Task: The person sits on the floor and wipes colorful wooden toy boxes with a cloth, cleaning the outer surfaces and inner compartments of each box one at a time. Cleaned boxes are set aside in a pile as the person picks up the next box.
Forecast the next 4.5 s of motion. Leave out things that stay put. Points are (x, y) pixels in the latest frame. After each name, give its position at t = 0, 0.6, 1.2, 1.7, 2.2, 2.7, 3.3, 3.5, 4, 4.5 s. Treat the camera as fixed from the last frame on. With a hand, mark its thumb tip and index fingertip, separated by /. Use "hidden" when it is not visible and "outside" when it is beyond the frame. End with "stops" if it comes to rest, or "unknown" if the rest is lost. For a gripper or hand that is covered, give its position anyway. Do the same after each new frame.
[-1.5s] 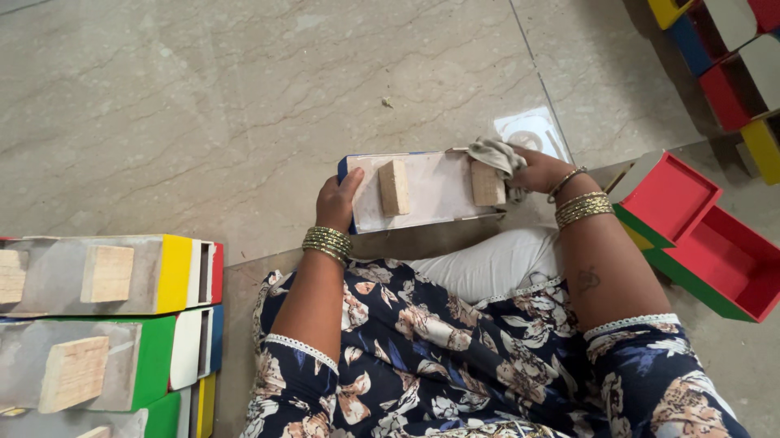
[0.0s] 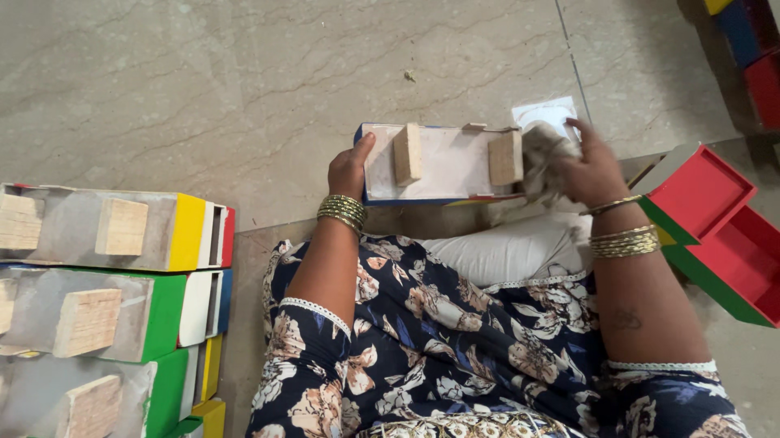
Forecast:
wooden toy truck box with blue sides, red bed and green top: (444, 163) (443, 162) (437, 159) (439, 156) (434, 165) (440, 184) (440, 174) (443, 179) (461, 175) (465, 176)
grey-white cleaning cloth: (545, 161) (545, 162) (507, 140) (498, 135) (499, 184) (539, 207) (431, 179) (440, 182) (472, 173) (460, 205)
left hand: (368, 136)/(374, 159) (378, 145)/(375, 145) (419, 195)/(402, 136) (407, 186)/(370, 134) (350, 136)/(344, 139) (368, 154)/(363, 140) (385, 181)/(385, 146) (399, 189)/(401, 152) (416, 203)/(425, 171) (420, 203)/(430, 172)
right hand: (551, 167)/(575, 126) (548, 164)/(548, 141) (501, 161)/(496, 124) (495, 142)/(501, 136) (502, 186)/(508, 136) (553, 195)/(533, 183) (443, 227)/(433, 207) (450, 207)/(452, 172) (440, 208)/(429, 179) (464, 203)/(460, 194)

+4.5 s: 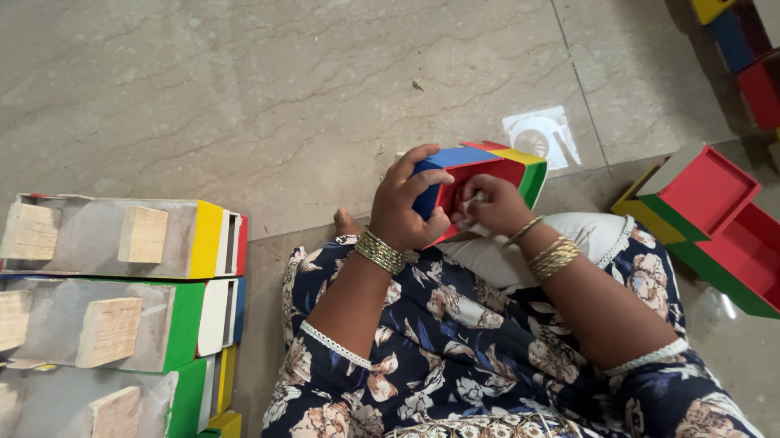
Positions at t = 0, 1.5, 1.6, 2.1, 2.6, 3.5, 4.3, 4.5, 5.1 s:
wooden toy truck box with blue sides, red bed and green top: (480, 180) (455, 183) (449, 186) (452, 160) (429, 118) (249, 118) (288, 106) (315, 113) (287, 101)
grey-white cleaning cloth: (469, 211) (545, 191) (528, 167) (518, 139) (487, 91) (549, 138) (512, 175) (509, 178) (503, 184)
left hand: (435, 208)/(446, 177) (394, 169)/(380, 149) (399, 172)/(383, 150) (388, 153)/(375, 143) (367, 146)/(363, 142) (282, 157)/(274, 174) (274, 168)/(277, 177) (258, 158)/(252, 167) (376, 104)/(305, 83)
right hand: (473, 208)/(469, 200) (558, 187)/(561, 181) (513, 197)/(521, 148) (513, 186)/(513, 155) (516, 141)/(557, 91) (557, 138)/(560, 136) (532, 186)/(532, 169) (530, 194)/(529, 173) (519, 208)/(524, 197)

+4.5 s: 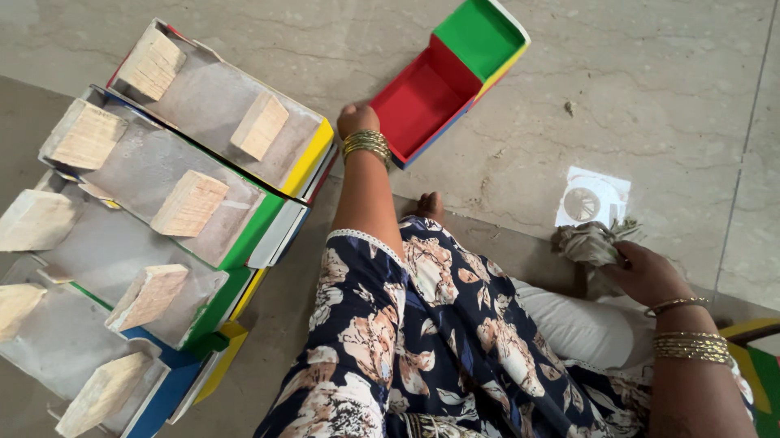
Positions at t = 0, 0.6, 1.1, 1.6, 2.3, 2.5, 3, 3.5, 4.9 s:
wooden toy truck box with blue sides, red bed and green top: (446, 83) (432, 59) (376, 57) (348, 64) (309, 53) (309, 53) (301, 53) (299, 53) (294, 54)
grey-white cleaning cloth: (592, 243) (584, 246) (580, 243) (581, 244) (579, 234) (580, 235) (575, 230) (570, 226) (562, 228)
left hand: (370, 98)/(358, 103) (515, 107)/(461, 51) (485, 94)/(461, 46) (418, 85)/(408, 53) (381, 84)/(364, 55) (392, 92)/(383, 67) (397, 98)/(356, 86) (393, 107)/(344, 90) (394, 124)/(351, 85)
right hand: (606, 270)/(615, 249) (586, 276)/(595, 269) (585, 272)/(591, 260) (582, 270)/(589, 258) (584, 261)/(590, 244) (584, 261)/(592, 241) (580, 257)/(590, 251) (571, 248)/(579, 229) (567, 251)/(572, 236)

